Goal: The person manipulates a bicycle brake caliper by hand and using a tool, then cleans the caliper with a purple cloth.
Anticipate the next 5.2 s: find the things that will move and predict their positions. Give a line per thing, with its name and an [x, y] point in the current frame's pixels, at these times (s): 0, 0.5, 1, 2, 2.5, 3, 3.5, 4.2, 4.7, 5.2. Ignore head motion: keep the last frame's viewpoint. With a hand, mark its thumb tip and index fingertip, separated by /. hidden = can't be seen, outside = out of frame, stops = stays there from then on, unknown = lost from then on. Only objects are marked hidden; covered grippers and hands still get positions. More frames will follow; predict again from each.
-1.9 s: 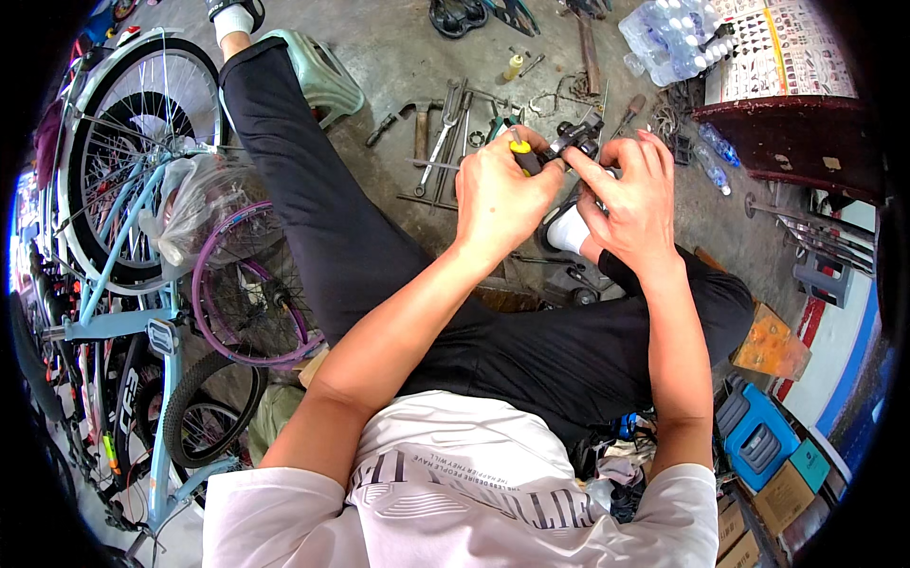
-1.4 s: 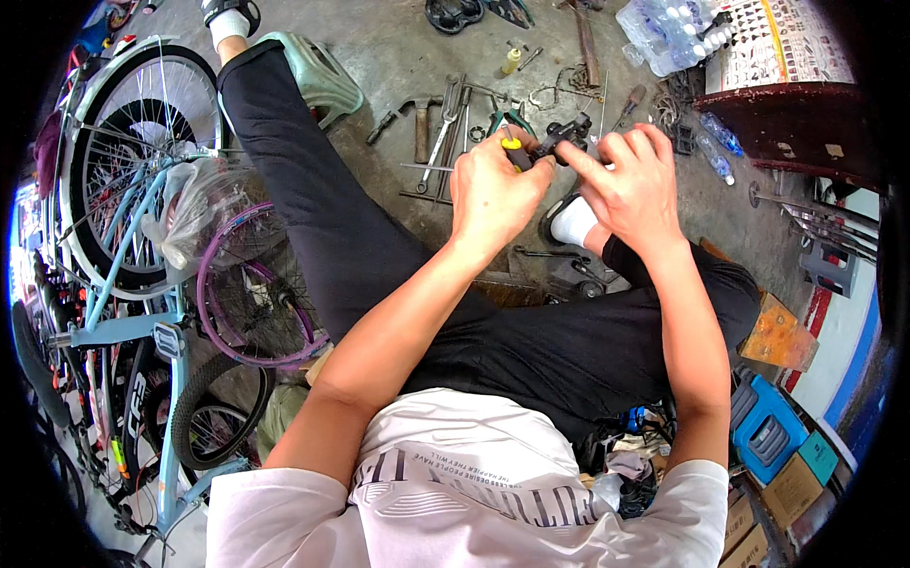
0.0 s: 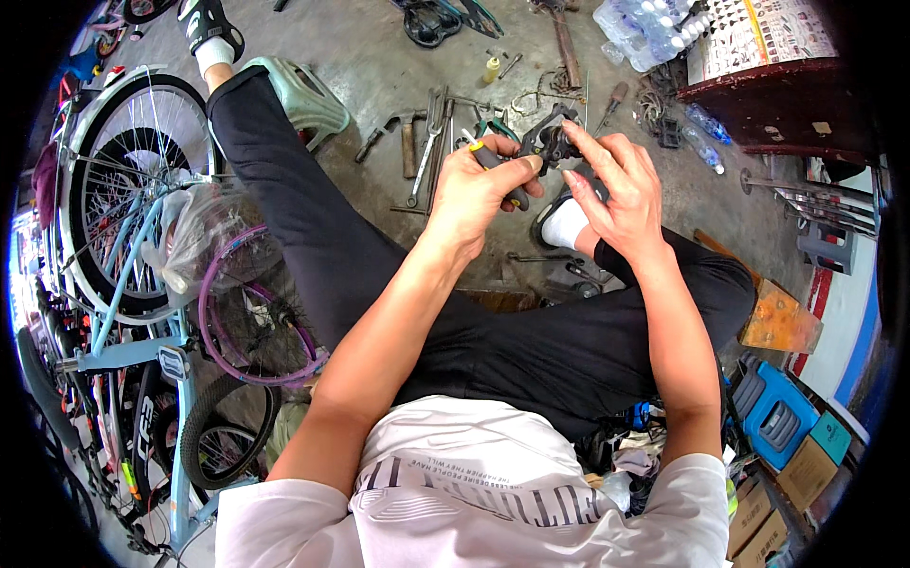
black bicycle brake caliper: [549, 138] [571, 147] [560, 134] [568, 137] [571, 137] [575, 142] [567, 145] [571, 145] [567, 151] [562, 173]
long screwdriver with black and yellow handle: [481, 149] [505, 160] [507, 167] [507, 166] [517, 171] [504, 176] [491, 167] [473, 167] [453, 158] [452, 156]
left hand: [536, 160]/[529, 159] [554, 173]/[551, 166] [557, 178]/[551, 169] [559, 179]/[556, 170] [554, 181]/[549, 172] [554, 189]/[542, 170] [546, 188]/[543, 172] [535, 183]/[543, 161] [520, 173]/[535, 154] [521, 188]/[536, 172]
right hand: [572, 178]/[570, 130] [560, 160]/[582, 126] [560, 165]/[586, 103] [566, 162]/[552, 156] [574, 161]/[582, 129] [571, 155]/[591, 138] [573, 156]/[584, 144] [574, 160]/[580, 127] [600, 147]/[586, 142] [583, 173]/[583, 157]

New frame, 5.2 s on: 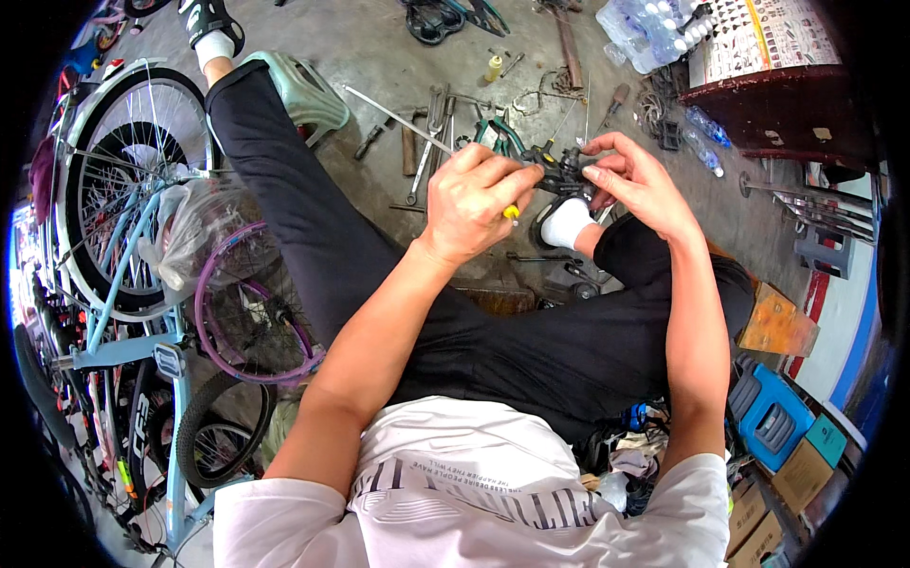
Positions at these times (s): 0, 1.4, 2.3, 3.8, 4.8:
black bicycle brake caliper: [564, 173] [561, 171] [557, 171] [562, 161] [523, 169]
long screwdriver with black and yellow handle: [454, 155] [472, 172] [474, 177] [469, 172] [453, 159]
left hand: [523, 188]/[538, 172] [532, 187]/[530, 171] [537, 190]/[531, 178] [531, 183]/[529, 169] [499, 150]/[500, 144]
right hand: [585, 173]/[585, 157] [587, 168]/[573, 157] [555, 152]/[575, 149] [598, 138]/[576, 145] [534, 209]/[546, 192]

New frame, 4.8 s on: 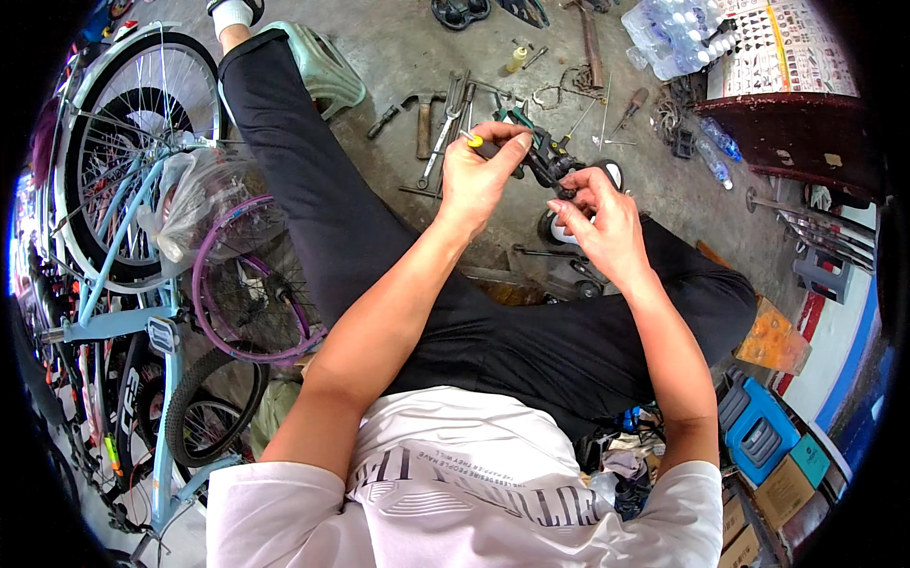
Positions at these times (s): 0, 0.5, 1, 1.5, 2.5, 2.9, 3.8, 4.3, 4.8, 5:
black bicycle brake caliper: [547, 162] [548, 161] [551, 184] [568, 153] [574, 163] [572, 161] [548, 161] stops
long screwdriver with black and yellow handle: [478, 145] [473, 143] [505, 151] [504, 155] [527, 161] [532, 163] [505, 158] [507, 162] [515, 165] [514, 166]
left hand: [526, 141]/[526, 135] [517, 133]/[516, 139] [548, 158]/[546, 158] [543, 156]/[543, 146] [560, 167]/[551, 156] [563, 172]/[548, 160] [529, 152]/[542, 157] [530, 157]/[539, 170] [539, 159]/[552, 170] [541, 163]/[550, 164]
right hand: [555, 203]/[568, 187] [582, 185]/[591, 154] [558, 209]/[564, 181] [577, 167]/[568, 149] [576, 175]/[567, 161] [579, 178]/[569, 164] [677, 149]/[630, 114] [564, 218]/[576, 131] [517, 241]/[508, 183] [517, 241]/[508, 185]

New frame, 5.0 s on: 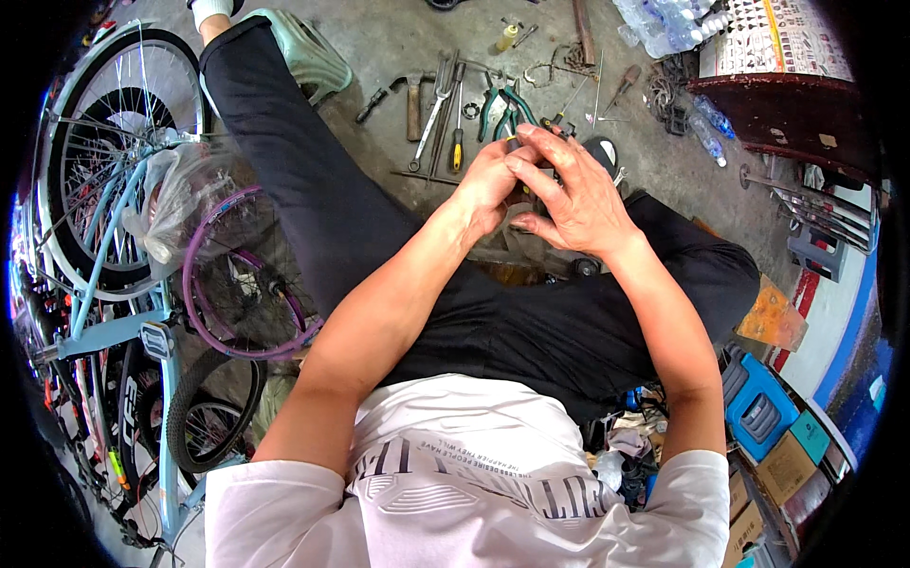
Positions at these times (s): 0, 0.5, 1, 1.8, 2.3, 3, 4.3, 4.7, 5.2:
black bicycle brake caliper: [549, 142] [549, 142] [543, 134] [551, 113] [569, 124] [560, 133] hidden [534, 121] [548, 139]
long screwdriver with black and yellow handle: [512, 143] [507, 143] [494, 132] [481, 133] [493, 138] [511, 134] [517, 147] [490, 126] [496, 126]
left hand: [540, 139]/[549, 141] [541, 137]/[540, 146] [531, 130]/[526, 136] [549, 147]/[529, 127] [565, 166]/[560, 149] [547, 149]/[531, 124] [539, 155]/[536, 145] [524, 130]/[517, 124] [527, 135]/[526, 130]
right hand: [519, 219]/[511, 161] [626, 167]/[604, 95] [687, 126]/[627, 92] [681, 231]/[675, 115] [542, 173]/[597, 117] [577, 144]/[622, 99] [532, 188]/[535, 127] [568, 175]/[594, 131] [534, 256]/[582, 243]

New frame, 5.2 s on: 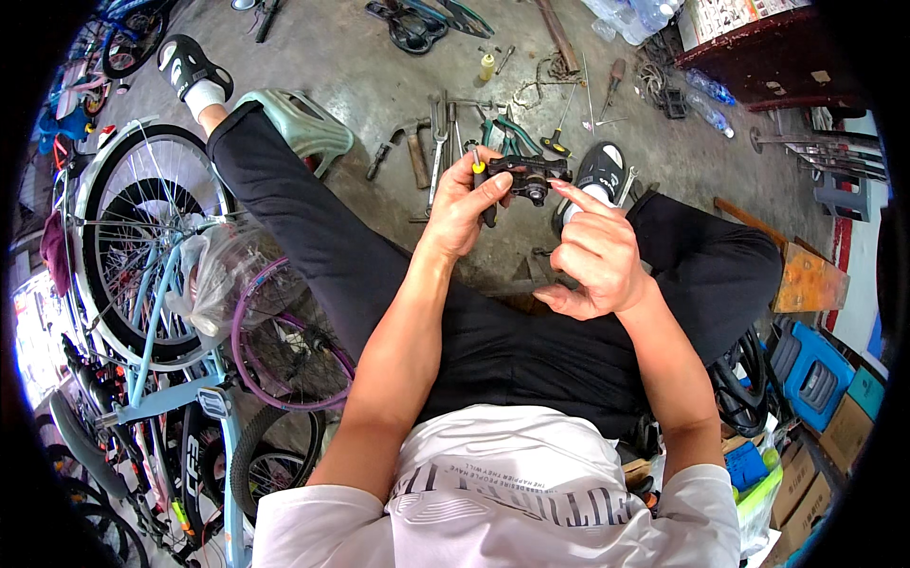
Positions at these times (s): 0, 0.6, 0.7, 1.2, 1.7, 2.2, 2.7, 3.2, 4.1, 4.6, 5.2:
black bicycle brake caliper: [528, 175] [533, 182] [537, 184] [533, 180] [546, 187] [514, 159] [522, 167] [528, 170] [541, 173] stops
long screwdriver with black and yellow handle: [479, 172] [487, 176] [491, 177] [485, 173] [507, 184] [469, 161] [474, 168] [486, 170] [502, 179] stops
left hand: [509, 174]/[509, 168] [519, 182]/[513, 178] [522, 184]/[516, 178] [515, 181]/[508, 176] [535, 195]/[524, 187] [500, 165]/[489, 161] [505, 168]/[498, 164] [509, 168]/[509, 164] [530, 181]/[523, 179] [523, 175]/[527, 175] [519, 173]/[526, 171]
right hand: [531, 293]/[577, 270] [522, 278]/[555, 257] [527, 280]/[560, 260] [530, 282]/[550, 257] [505, 267]/[528, 244] [528, 250]/[558, 244] [555, 209]/[557, 179] [538, 198]/[544, 156] [554, 169]/[560, 174] [571, 167]/[556, 164] [549, 181]/[550, 160]

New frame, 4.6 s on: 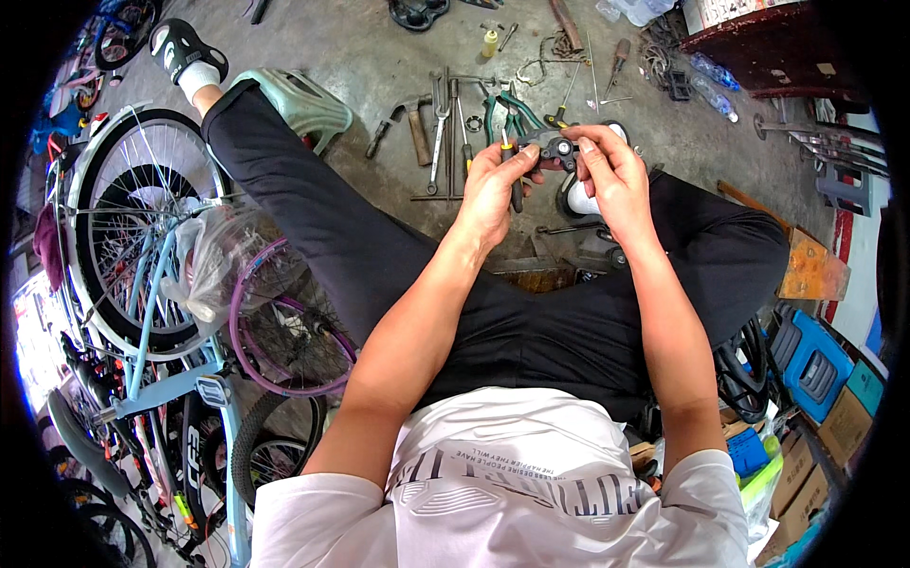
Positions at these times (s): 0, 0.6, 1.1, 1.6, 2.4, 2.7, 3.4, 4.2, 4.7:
black bicycle brake caliper: [553, 149] [555, 145] [547, 151] [555, 150] [575, 141] [569, 138] [561, 124] [578, 149] [581, 159]
long screwdriver with black and yellow handle: [506, 152] [505, 151] [514, 189] [525, 194] [502, 154] [508, 148] [509, 147] [519, 159] [525, 163]
left hand: [532, 148]/[536, 149] [528, 146]/[535, 145] [520, 147]/[540, 154] [529, 144]/[548, 160] [517, 132]/[530, 134] [529, 136]/[538, 133] [543, 149]/[536, 121] [553, 167]/[554, 137] [556, 174]/[558, 149]
right hand: [582, 141]/[566, 137] [560, 154]/[560, 134] [562, 154]/[562, 132] [567, 146]/[578, 140] [583, 134]/[605, 134] [584, 142]/[603, 131] [575, 142]/[589, 116] [587, 128]/[602, 134] [588, 130]/[609, 148]

